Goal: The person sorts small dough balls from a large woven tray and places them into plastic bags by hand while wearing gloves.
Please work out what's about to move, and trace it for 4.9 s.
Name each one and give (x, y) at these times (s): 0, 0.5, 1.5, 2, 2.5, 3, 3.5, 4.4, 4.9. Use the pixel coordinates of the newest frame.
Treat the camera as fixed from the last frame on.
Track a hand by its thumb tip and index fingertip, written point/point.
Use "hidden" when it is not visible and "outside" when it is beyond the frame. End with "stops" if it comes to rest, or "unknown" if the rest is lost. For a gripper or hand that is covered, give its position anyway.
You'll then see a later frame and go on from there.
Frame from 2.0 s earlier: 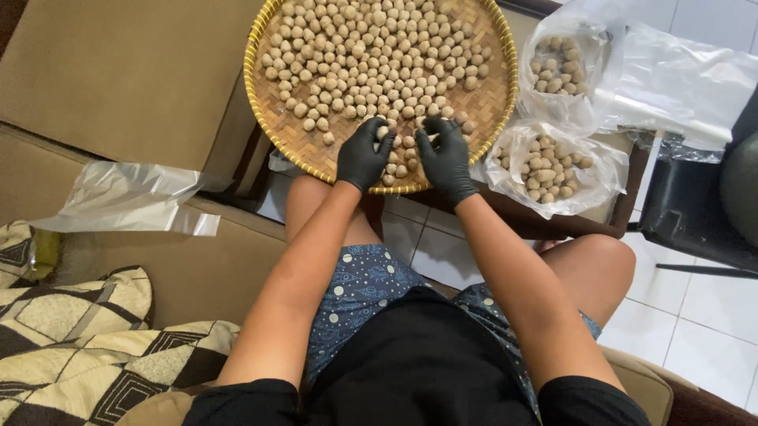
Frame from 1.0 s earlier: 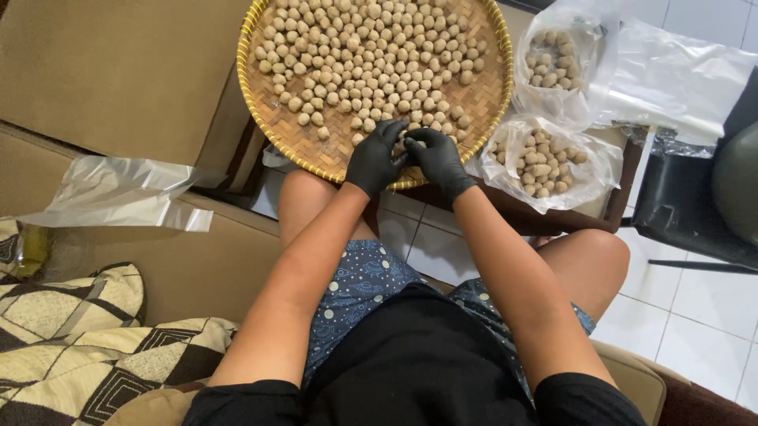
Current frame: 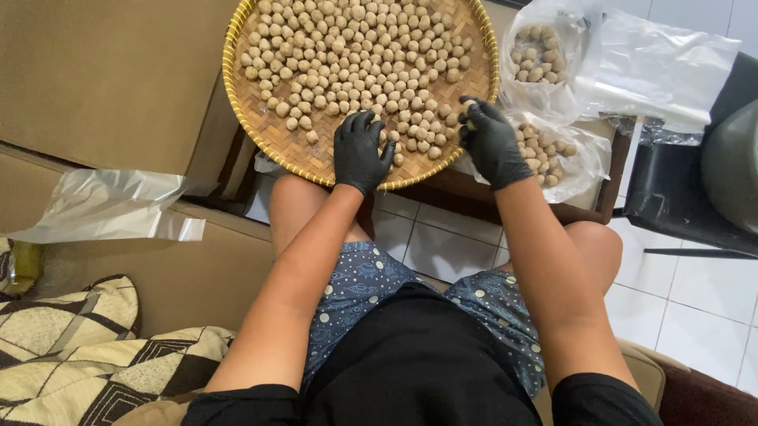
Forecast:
handful of beige dough balls: (468, 114) (541, 85) (565, 103) (569, 86) hidden hidden hidden hidden hidden
left hand: (392, 141)/(382, 129) (391, 143)/(383, 129) (392, 141)/(382, 130) (391, 142)/(383, 127) (392, 142)/(383, 127) (395, 147)/(385, 134) (396, 150)/(390, 139) (392, 147)/(385, 133) (346, 128)/(330, 116)
right hand: (466, 103)/(463, 101) (535, 76)/(540, 86) (558, 108)/(566, 86) (555, 91)/(559, 88) (552, 86)/(556, 76) (437, 141)/(438, 125) (404, 152)/(401, 136) (400, 140)/(404, 127) (397, 140)/(405, 119)

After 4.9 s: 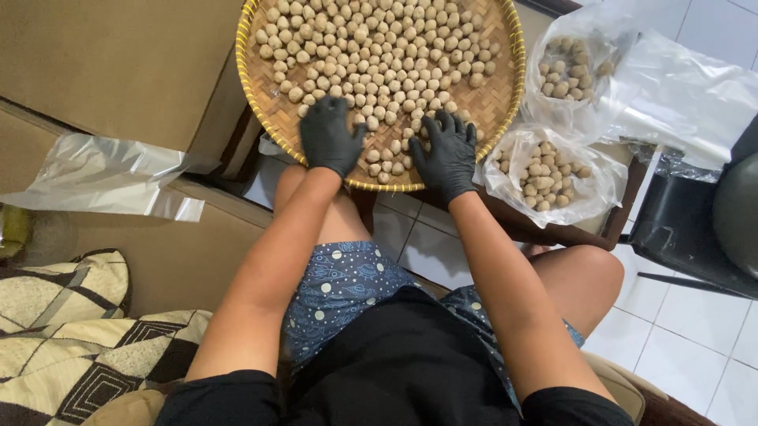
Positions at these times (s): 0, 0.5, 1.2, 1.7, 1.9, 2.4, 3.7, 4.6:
left hand: (361, 123)/(345, 109) (332, 119)/(324, 105) (333, 67)/(322, 45) (311, 50)/(312, 22) (312, 20)/(309, 26) (324, 51)/(329, 21) (417, 153)/(402, 152) (408, 151)/(406, 137)
right hand: (412, 141)/(423, 120) (413, 141)/(425, 123) (412, 138)/(427, 118) (414, 135)/(429, 116) (414, 135)/(428, 115) (414, 135)/(429, 115) (447, 100)/(459, 84) (467, 102)/(468, 96)

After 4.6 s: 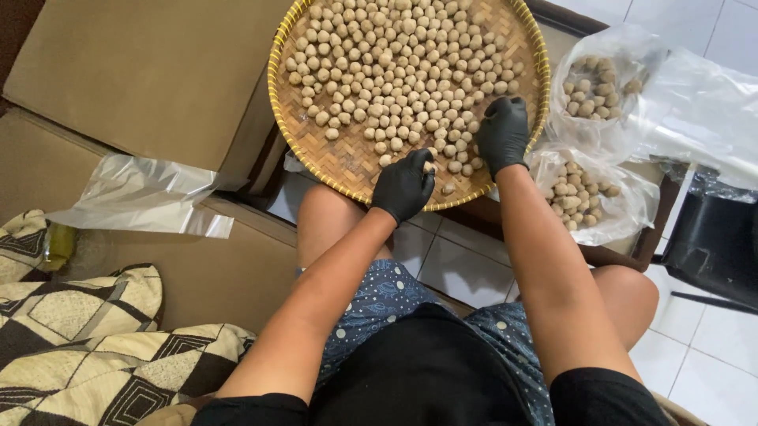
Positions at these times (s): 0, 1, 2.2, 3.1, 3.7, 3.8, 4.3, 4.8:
handful of beige dough balls: hidden (430, 162) (437, 167) (482, 146) (473, 145) (457, 151) (472, 141) (608, 94)
small bunch of beige dough balls: (428, 167) (421, 180) (431, 170) (423, 172) (428, 168) (429, 183) (430, 167) (431, 167)
left hand: (431, 172)/(429, 158) (434, 173)/(420, 179) (442, 176)/(434, 152) (436, 172)/(429, 148) (436, 171)/(431, 154) (442, 184)/(441, 156) (437, 172)/(433, 156) (438, 171)/(434, 156)
right hand: (490, 122)/(491, 116) (428, 163)/(434, 150) (440, 157)/(440, 147) (490, 145)/(489, 120) (477, 144)/(476, 129) (459, 147)/(461, 131) (474, 135)/(470, 133) (599, 100)/(612, 85)

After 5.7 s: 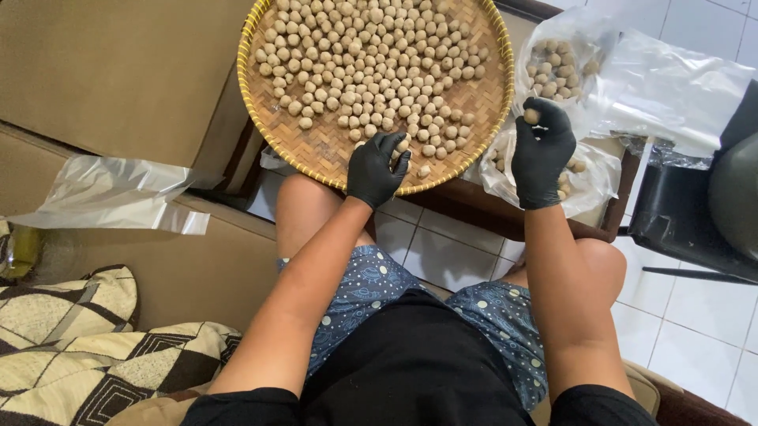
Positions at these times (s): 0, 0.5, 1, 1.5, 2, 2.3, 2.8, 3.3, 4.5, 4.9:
left hand: (407, 154)/(405, 135) (402, 156)/(405, 135) (407, 154)/(404, 137) (408, 157)/(400, 141) (405, 158)/(400, 142) (409, 157)/(406, 140) (399, 157)/(404, 141) (408, 161)/(400, 154) stops
right hand: (518, 114)/(529, 100) (559, 78)/(542, 95) (576, 85)/(583, 68) (467, 131)/(465, 124) (405, 157)/(405, 148) (415, 156)/(406, 153) (413, 151)/(408, 143) (402, 155)/(404, 150) (555, 116)/(572, 87) (556, 111)/(553, 106)

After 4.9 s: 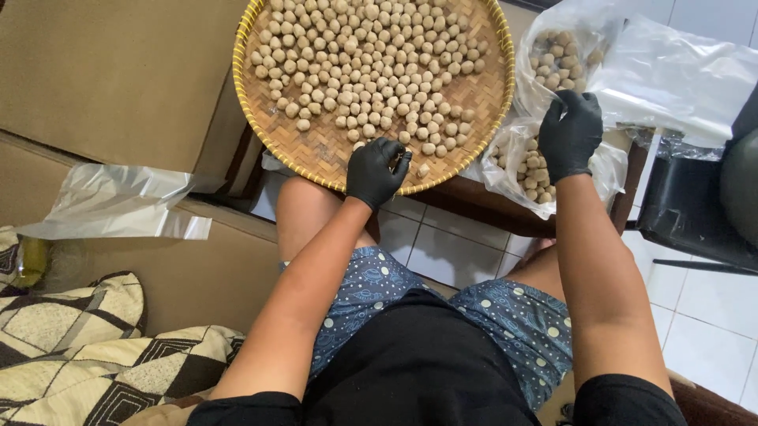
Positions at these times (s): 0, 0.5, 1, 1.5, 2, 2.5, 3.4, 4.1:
clear plastic bag of dough balls: (535, 169) (535, 169) (535, 169) (535, 169) (560, 174) (554, 168) (563, 169) (553, 164)
left hand: (408, 157)/(402, 154) (408, 154)/(402, 157) (411, 157)/(402, 154) (414, 158)/(410, 153) (507, 198)/(496, 167) (502, 148)/(496, 152) (419, 143)/(410, 131) (389, 151)/(375, 133)
right hand: (559, 104)/(556, 99) (565, 105)/(574, 73) (534, 168)/(552, 152) (577, 189)/(636, 176) (595, 188)/(607, 175) (608, 188)/(620, 181) (644, 198)/(671, 194) (552, 185)/(566, 177)

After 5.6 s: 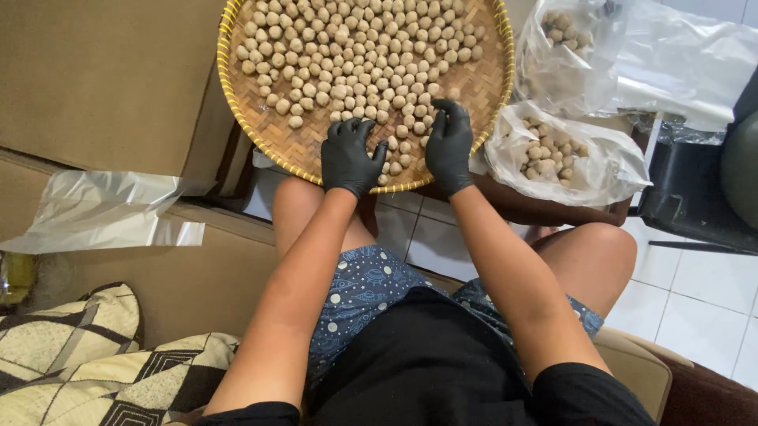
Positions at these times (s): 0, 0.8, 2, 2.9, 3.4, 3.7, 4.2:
small beige dough ball: hidden (409, 148) (418, 134) (414, 132) (415, 135) (408, 139) (407, 138)
left hand: (383, 144)/(370, 127) (389, 158)/(390, 138) (385, 146)/(384, 137) (379, 147)/(380, 131) (389, 146)/(377, 144) (380, 143)/(380, 127) (387, 150)/(378, 141)
right hand: (444, 113)/(438, 102) (389, 144)/(395, 128) (407, 131)/(409, 118) (408, 134)/(407, 120) (410, 129)/(406, 136) (398, 144)/(400, 127) (401, 141)/(402, 129)

